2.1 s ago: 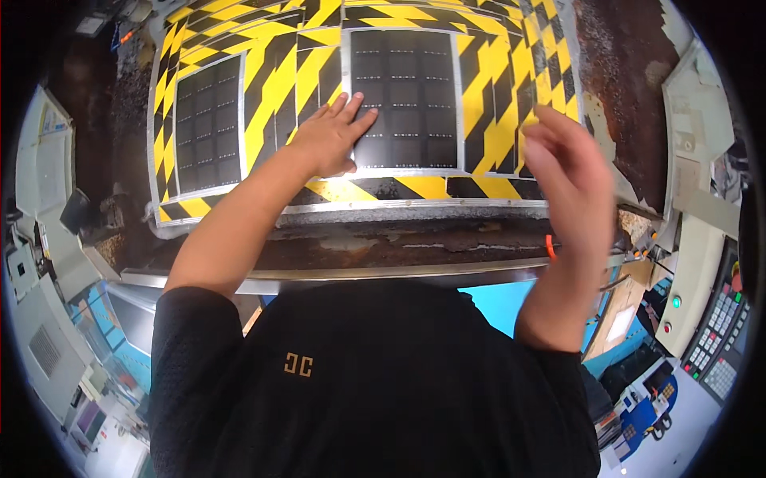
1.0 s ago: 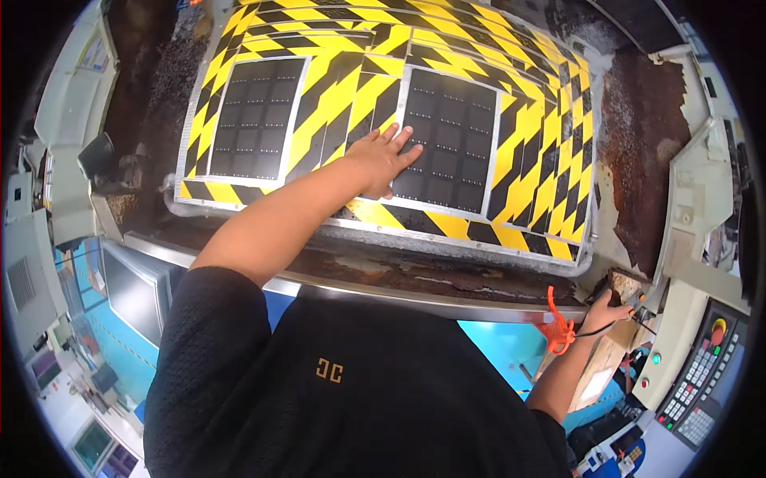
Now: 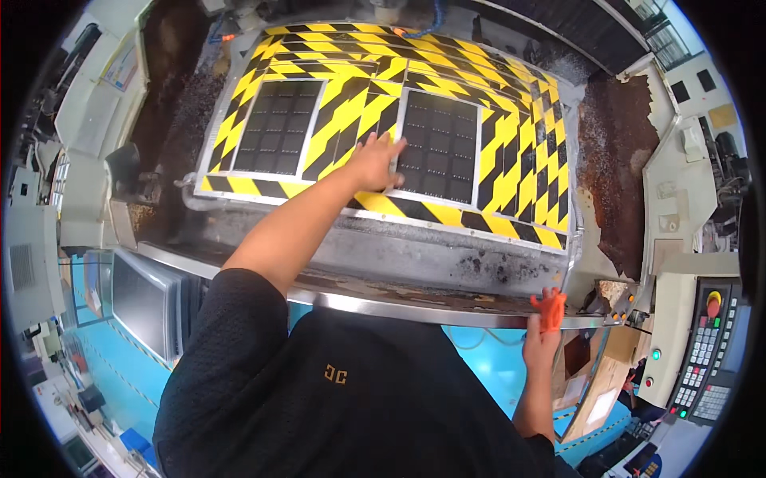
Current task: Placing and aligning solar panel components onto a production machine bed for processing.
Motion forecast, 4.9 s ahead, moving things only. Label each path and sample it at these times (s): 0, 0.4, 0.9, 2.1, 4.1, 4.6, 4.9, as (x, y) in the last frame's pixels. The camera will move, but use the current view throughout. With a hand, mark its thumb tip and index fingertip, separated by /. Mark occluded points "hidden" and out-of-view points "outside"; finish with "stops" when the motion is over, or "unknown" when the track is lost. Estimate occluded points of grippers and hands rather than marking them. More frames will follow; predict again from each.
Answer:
orange air blow gun: (551, 311) (450, 356) (416, 431) stops
left hand: (391, 177)/(399, 138) (313, 154)/(320, 140) (171, 413)/(186, 413) outside (143, 434)/(145, 432) (110, 405)/(108, 400) (84, 351)/(86, 350)
right hand: (532, 317)/(554, 290) (427, 384)/(444, 373) (385, 453)/(393, 453) outside (167, 419)/(174, 419) (114, 348)/(117, 347) (86, 319)/(86, 314)

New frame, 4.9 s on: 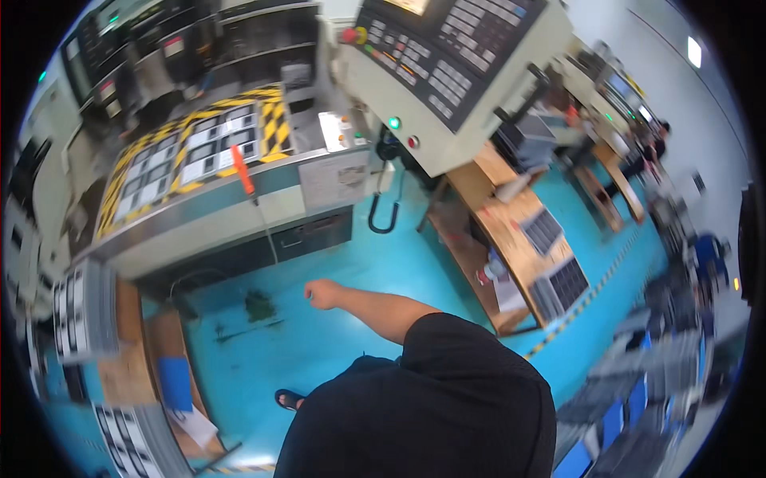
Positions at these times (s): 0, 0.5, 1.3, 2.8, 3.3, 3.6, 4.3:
orange air blow gun: (243, 171) (243, 171) (155, 237) (110, 161) (139, 131) (182, 121) (214, 133)
left hand: (270, 449)/(269, 445) (144, 334)/(146, 332) (70, 286)/(72, 284) (70, 283)/(68, 273) stops
right hand: (313, 301)/(307, 295) (261, 228)/(284, 205) (155, 244)/(166, 238) (110, 165)/(119, 152) (142, 131)/(151, 123) (186, 129)/(196, 118) (209, 142)/(223, 137)

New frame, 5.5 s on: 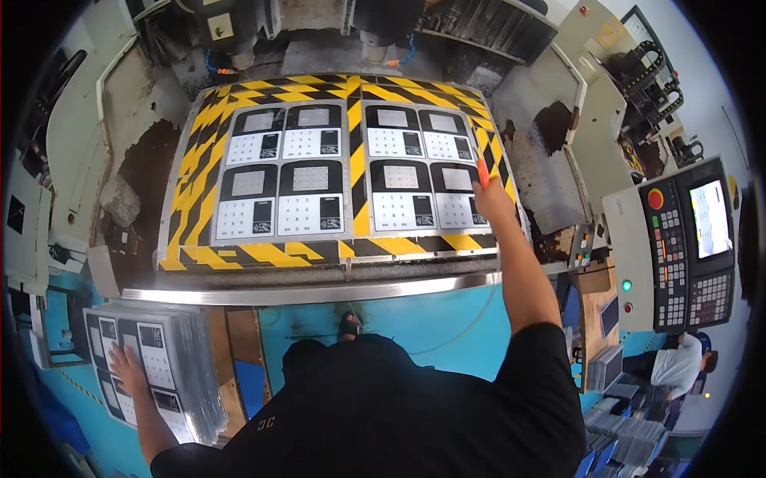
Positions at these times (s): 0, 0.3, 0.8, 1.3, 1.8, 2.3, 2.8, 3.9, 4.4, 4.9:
orange air blow gun: (482, 173) (496, 266) (372, 294) (232, 267) (289, 215) (256, 192) (455, 216) (537, 265) stops
right hand: (477, 184)/(492, 185) (489, 284)/(508, 276) (415, 274)/(429, 255) (291, 243)/(307, 229) (342, 210)/(360, 204) (286, 202)/(303, 193) (443, 230)/(459, 224) (492, 190)/(501, 204) (487, 200)/(493, 215) (503, 182)/(499, 181)

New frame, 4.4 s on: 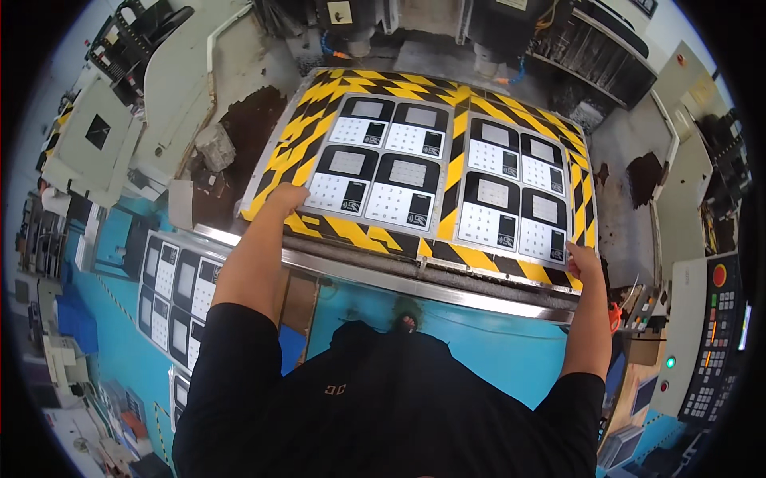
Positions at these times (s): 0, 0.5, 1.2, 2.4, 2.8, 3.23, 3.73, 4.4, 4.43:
orange air blow gun: (614, 317) (614, 317) (614, 317) (604, 291) (580, 242) (288, 468) (437, 257) (330, 162) (321, 172)
sheet of four keypad panels: (382, 158) (375, 157) (388, 160) (158, 443) (209, 423) hidden hidden hidden hidden
sheet of four keypad panels: (517, 188) (517, 179) (375, 149) (160, 429) (207, 423) (193, 436) hidden hidden hidden
left hand: (307, 193)/(300, 199) (302, 191)/(297, 200) (313, 188)/(322, 187) outside (249, 473)/(255, 474) (188, 394)/(183, 381) (191, 285)/(180, 270) stops
right hand: (568, 240)/(570, 256) (587, 224)/(584, 222) (442, 212)/(447, 207) (562, 281)/(567, 283) (558, 253)/(560, 242) (341, 456)/(353, 433) (459, 264)/(481, 262) (363, 187)/(381, 189) (361, 201)/(379, 201)

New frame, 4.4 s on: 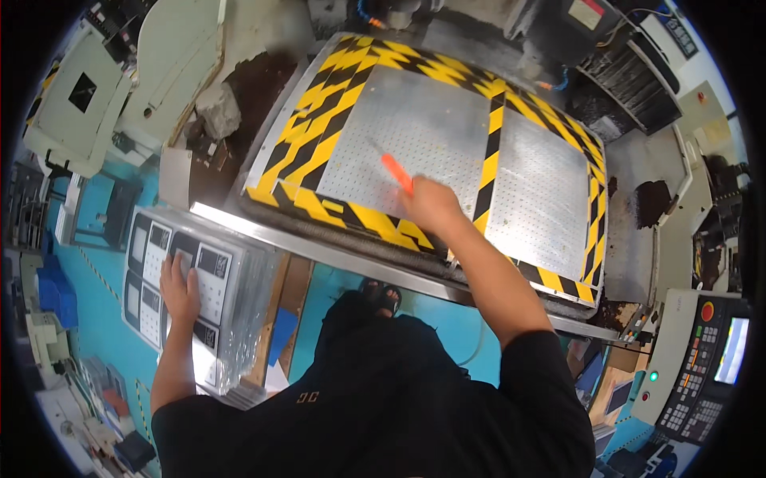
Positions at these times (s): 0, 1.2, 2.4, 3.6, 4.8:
orange air blow gun: (397, 172) (593, 314) (570, 178) (439, 130) (595, 239)
left hand: (191, 272)/(178, 254) (184, 266)/(174, 250) (186, 270)/(176, 253) (191, 271)/(179, 253) (147, 323)/(136, 322)
right hand: (398, 193)/(415, 194) (584, 330)/(593, 336) (551, 182)/(556, 196) (438, 158)/(448, 161) (587, 244)/(584, 243)

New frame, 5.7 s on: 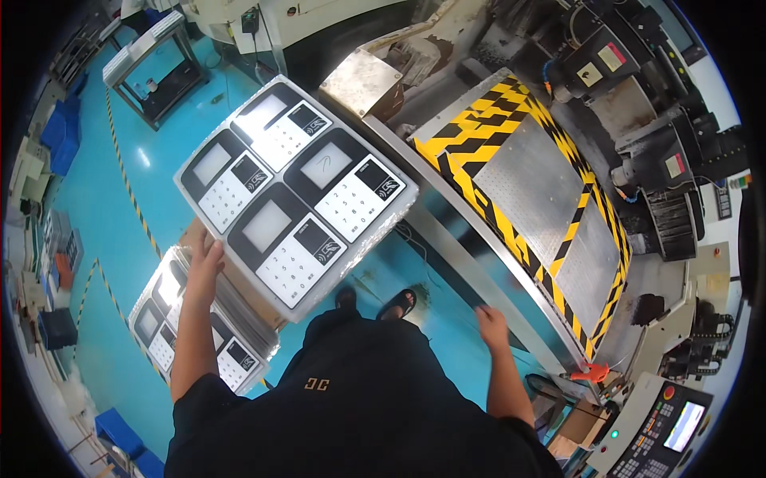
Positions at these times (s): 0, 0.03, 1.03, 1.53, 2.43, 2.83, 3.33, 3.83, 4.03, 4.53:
sheet of four keypad panels: (288, 188) (288, 188) (288, 188) (291, 183) (288, 188) (295, 177) (597, 250) (616, 265) (606, 264) (602, 262)
left hand: (216, 240)/(205, 228) (218, 239)/(207, 228) (243, 256)/(232, 235) (241, 255)/(231, 235) (238, 257)/(227, 240) (223, 239)/(216, 231) (403, 201)/(414, 188) (407, 188)/(406, 177) (391, 197)/(403, 177) (288, 243)/(234, 235)
right hand: (480, 311)/(483, 309) (471, 299)/(474, 294) (405, 175)/(420, 176) (406, 167)/(420, 172) (408, 165)/(420, 177) (409, 146)/(406, 139) (619, 321)/(623, 308) (627, 321)/(628, 313) (616, 316)/(614, 314) (603, 276)/(606, 274)

